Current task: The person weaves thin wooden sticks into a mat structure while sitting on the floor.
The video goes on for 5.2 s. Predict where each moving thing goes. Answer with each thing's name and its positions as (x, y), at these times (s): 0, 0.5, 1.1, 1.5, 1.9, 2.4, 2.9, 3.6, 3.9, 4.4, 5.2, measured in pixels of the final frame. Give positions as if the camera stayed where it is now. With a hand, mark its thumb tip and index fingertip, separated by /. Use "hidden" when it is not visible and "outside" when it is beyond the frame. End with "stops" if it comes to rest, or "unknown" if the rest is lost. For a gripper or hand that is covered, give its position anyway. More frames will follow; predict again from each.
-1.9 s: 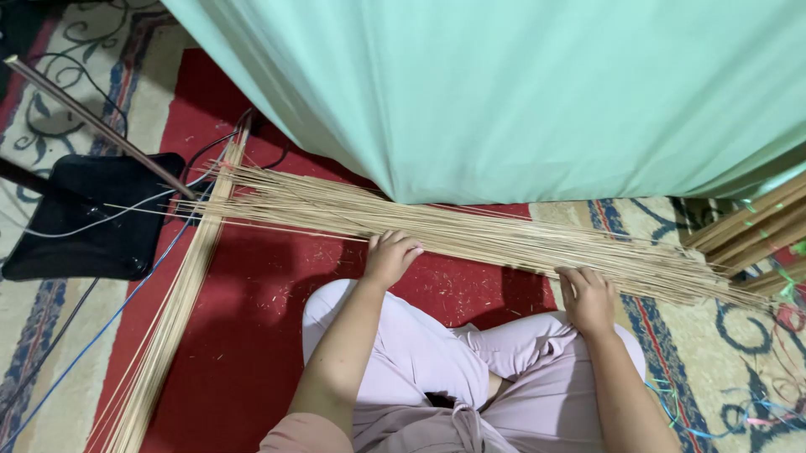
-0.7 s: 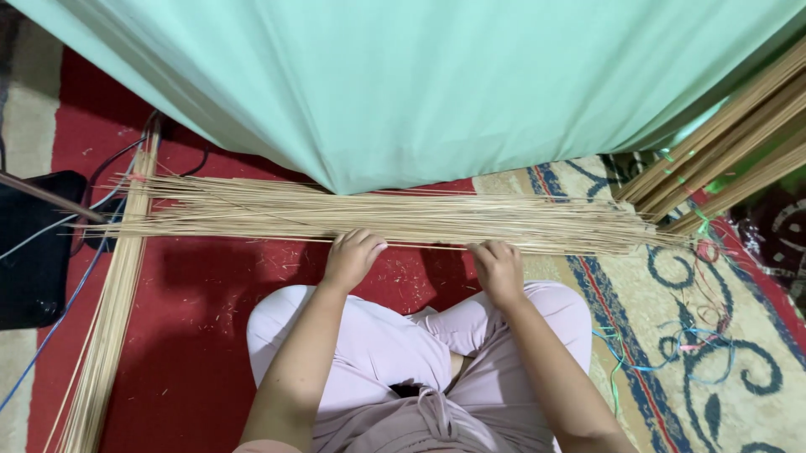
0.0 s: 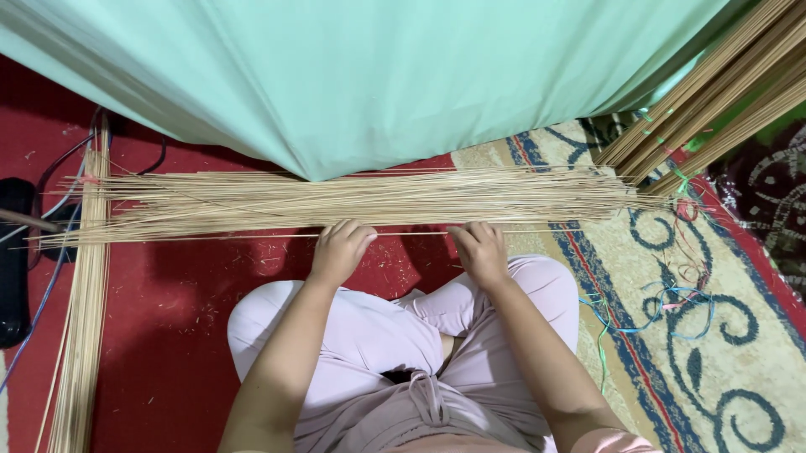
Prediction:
single thin wooden stick: (422, 233) (417, 224) (425, 224) (430, 222) (461, 223) (466, 224) (487, 227) (495, 229) (501, 237) (492, 236) (495, 242)
left hand: (374, 237)/(372, 234) (345, 228)/(344, 224) (345, 232)/(345, 226) (344, 228)/(343, 224) (356, 231)/(356, 226) (351, 227)/(349, 222) (357, 231)/(355, 224) (363, 234)/(362, 230) (383, 240)/(385, 236) (391, 246)/(374, 243) (379, 245)/(361, 251)
right hand: (455, 237)/(449, 233) (482, 226)/(477, 220) (474, 227)/(471, 223) (479, 225)/(476, 220) (472, 230)/(471, 226) (475, 226)/(472, 221) (467, 233)/(463, 226) (463, 234)/(458, 227) (454, 242)/(448, 235) (453, 243)/(447, 236) (446, 247)/(439, 241)

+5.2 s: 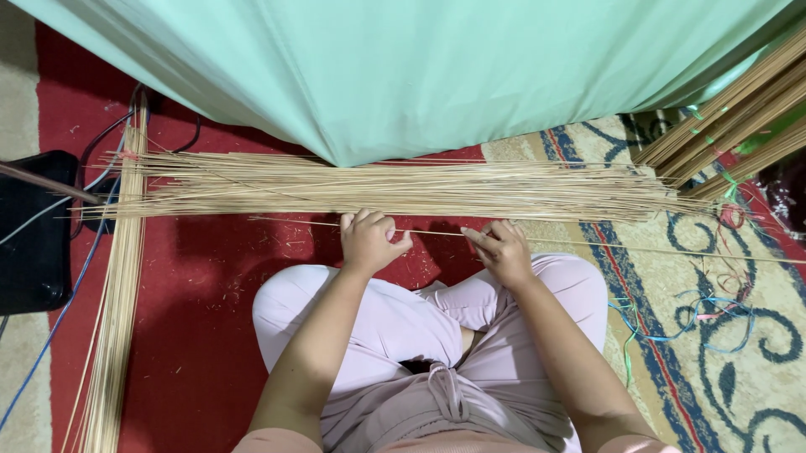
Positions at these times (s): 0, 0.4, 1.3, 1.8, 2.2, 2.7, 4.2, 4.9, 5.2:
single thin wooden stick: (524, 239) (522, 239) (422, 238) (404, 225) (407, 212) (415, 212) (417, 221) (409, 215) (425, 210)
left hand: (405, 235)/(386, 240) (403, 236)/(386, 241) (418, 242)/(415, 240) (410, 236)/(406, 226) (345, 208)/(339, 213) (339, 210)/(339, 210) (389, 221)/(382, 221) (386, 208)/(373, 216) (401, 206)/(380, 205)
right hand: (472, 241)/(466, 234) (473, 241)/(467, 235) (444, 240)/(443, 237) (483, 227)/(479, 222) (526, 215)/(525, 210) (523, 214)/(524, 212) (567, 233)/(569, 230) stops

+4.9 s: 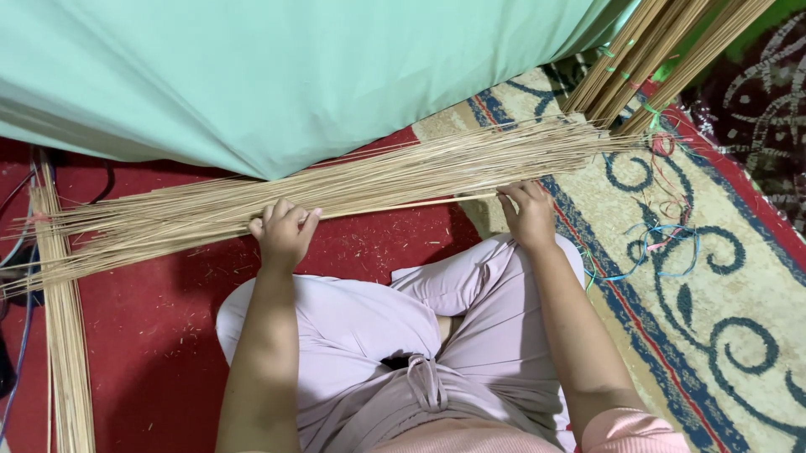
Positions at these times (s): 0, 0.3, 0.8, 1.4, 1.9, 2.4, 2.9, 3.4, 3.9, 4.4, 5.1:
single thin wooden stick: (340, 215) (354, 207) (357, 211) (336, 217) (336, 217) (348, 216) (360, 214) (412, 215) (428, 213) (477, 201) (480, 200)
left hand: (315, 214)/(304, 224) (329, 208)/(307, 211) (331, 220)/(327, 216) (339, 222)/(335, 217) (342, 220)/(340, 218) (345, 219)/(342, 218) (348, 219)/(346, 218) (357, 226)/(356, 224) (357, 225)/(355, 224) stops
right hand: (499, 197)/(497, 193) (499, 193)/(500, 192) (496, 196)/(495, 193) (472, 197)/(471, 192) (473, 198)/(472, 197) (464, 202)/(460, 196) (460, 205)/(461, 204) (454, 213)/(447, 208) (452, 214)/(447, 209) (459, 208)/(457, 206) (464, 204)/(462, 205)

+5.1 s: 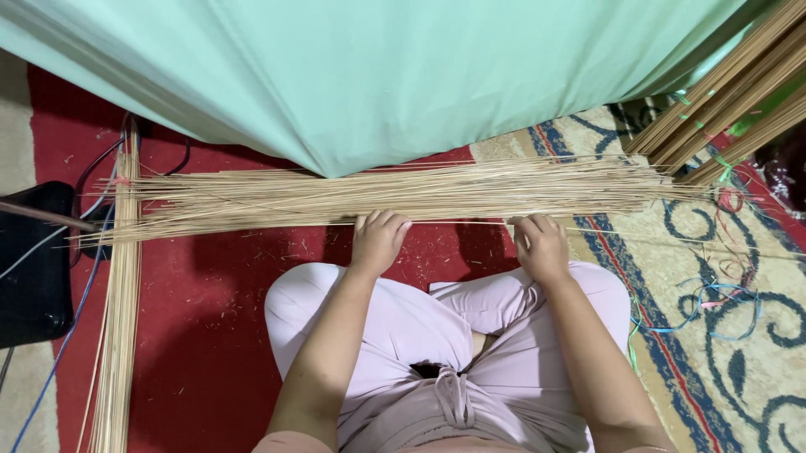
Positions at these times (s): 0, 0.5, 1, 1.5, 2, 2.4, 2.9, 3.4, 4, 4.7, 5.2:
single thin wooden stick: (535, 226) (558, 231) (552, 235) (546, 238) (542, 240) (540, 239) (543, 239) (544, 236) (537, 221) (515, 238) (519, 228)
left hand: (408, 227)/(407, 225) (408, 229)/(409, 222) (413, 230)/(406, 224) (403, 237)/(399, 235) (404, 234)/(396, 236) (405, 234)/(397, 235) (404, 234)/(397, 234) (410, 229)/(410, 227) (380, 215)/(379, 214) (381, 228)/(382, 226) (375, 228)/(375, 225)
right hand: (517, 229)/(515, 229) (511, 231)/(503, 227) (508, 233)/(501, 229) (503, 238)/(495, 233) (501, 239)/(493, 234) (502, 239)/(494, 234) (501, 239)/(493, 234) (507, 235)/(503, 229) (530, 222)/(525, 218) (508, 241)/(506, 236) (514, 227)/(513, 225)

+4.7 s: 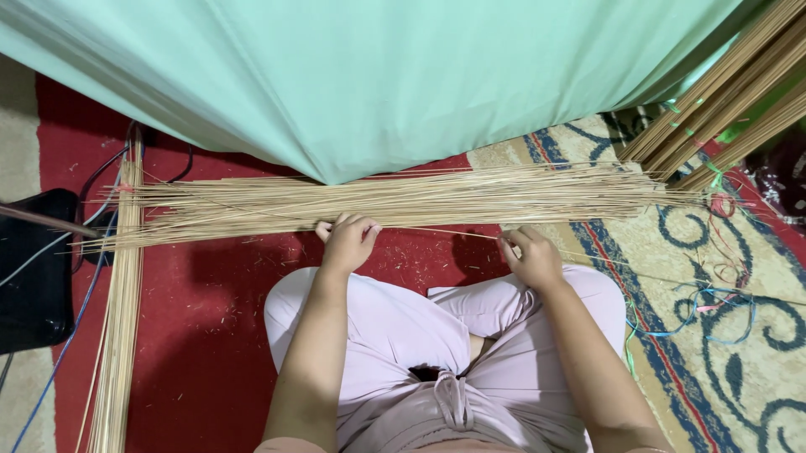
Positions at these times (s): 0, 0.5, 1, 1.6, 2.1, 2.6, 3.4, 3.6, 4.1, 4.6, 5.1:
single thin wooden stick: (510, 240) (514, 230) (507, 230) (506, 230) (507, 232) (497, 244) (485, 249) (486, 244) stops
left hand: (379, 232)/(380, 229) (372, 231)/(372, 228) (373, 232)/(368, 232) (372, 232)/(369, 232) (365, 227)/(365, 217) (367, 234)/(366, 231) (362, 232)/(354, 229) stops
right hand: (503, 244)/(502, 239) (509, 230)/(509, 228) (510, 231)/(509, 230) (510, 230)/(509, 230) (507, 234)/(508, 234) (476, 246)/(473, 240) (466, 249)/(466, 246) (467, 245)/(468, 242) stops

